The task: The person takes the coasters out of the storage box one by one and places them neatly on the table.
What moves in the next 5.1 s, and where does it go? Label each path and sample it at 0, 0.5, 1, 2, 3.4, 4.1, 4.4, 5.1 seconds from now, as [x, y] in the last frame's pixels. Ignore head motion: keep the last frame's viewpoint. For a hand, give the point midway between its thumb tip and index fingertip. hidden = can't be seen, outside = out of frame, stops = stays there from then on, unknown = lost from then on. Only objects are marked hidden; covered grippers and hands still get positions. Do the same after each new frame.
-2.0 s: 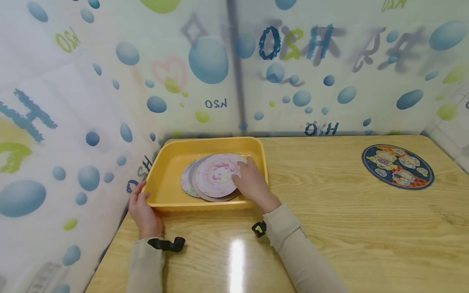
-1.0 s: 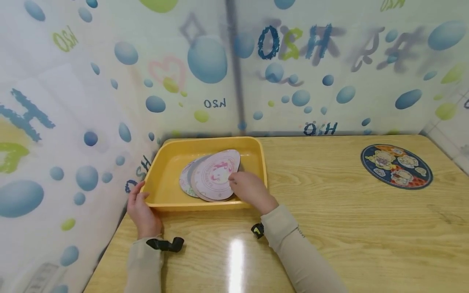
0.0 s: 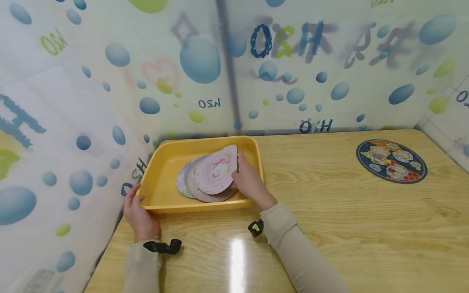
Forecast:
pale pink round cartoon coaster: [218, 170] [215, 174] [216, 173] [217, 178] [216, 163] [222, 155] [225, 153] [237, 149]
right hand: [233, 160] [226, 166] [227, 165] [223, 179] [231, 162] [238, 161] [241, 159] [253, 153]

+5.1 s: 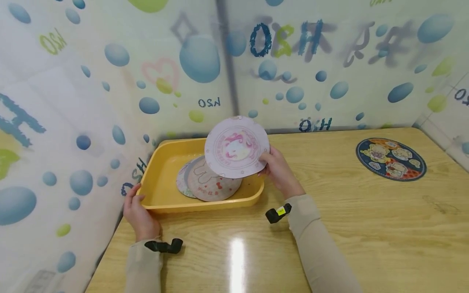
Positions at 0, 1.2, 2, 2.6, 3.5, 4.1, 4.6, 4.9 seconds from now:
pale pink round cartoon coaster: [237, 147] [264, 145] [274, 146] [288, 142] [296, 141] [301, 142] [314, 145] [315, 147]
right hand: [253, 152] [278, 150] [287, 153] [298, 152] [303, 155] [308, 159] [322, 159] [325, 159]

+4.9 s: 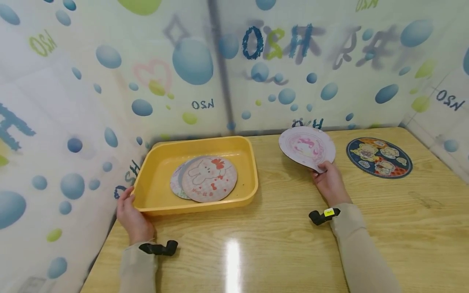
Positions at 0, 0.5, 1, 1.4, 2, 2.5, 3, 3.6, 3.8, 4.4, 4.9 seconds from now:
pale pink round cartoon coaster: [307, 147] [311, 147] [319, 149] [322, 149] [321, 148] [320, 149] [322, 149] [321, 150] [321, 150] [321, 154] [321, 154]

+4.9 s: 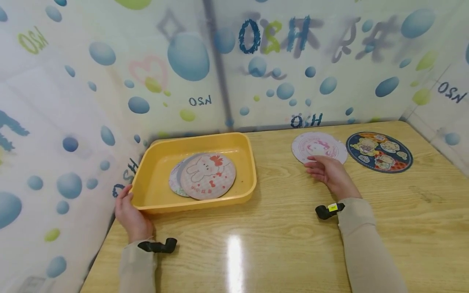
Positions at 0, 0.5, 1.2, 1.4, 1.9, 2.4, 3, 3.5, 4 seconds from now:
right hand: [309, 157] [299, 154] [280, 150] [271, 151] [250, 158] [234, 173] [222, 186] [216, 184] [219, 192]

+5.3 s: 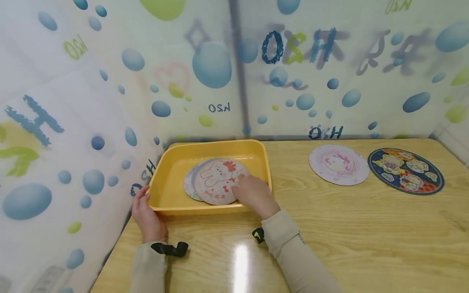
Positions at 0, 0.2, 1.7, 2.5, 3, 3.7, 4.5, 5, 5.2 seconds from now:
right hand: [233, 187] [230, 180] [232, 176] [230, 187] [233, 193] [235, 186] [233, 183] [231, 182] [229, 183]

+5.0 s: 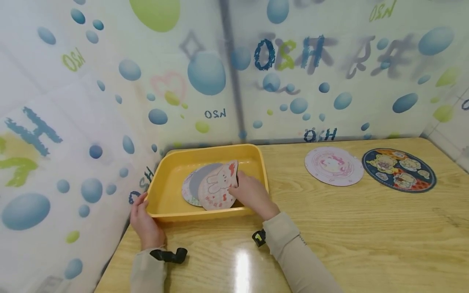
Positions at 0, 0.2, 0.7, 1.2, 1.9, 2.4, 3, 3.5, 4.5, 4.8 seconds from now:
beige round bunny coaster: [219, 186] [218, 187] [219, 187] [220, 181] [223, 175] [225, 173] [227, 181] [227, 180] [229, 173] [229, 173]
right hand: [228, 185] [226, 186] [227, 183] [230, 176] [233, 171] [232, 170] [231, 173] [237, 168] stops

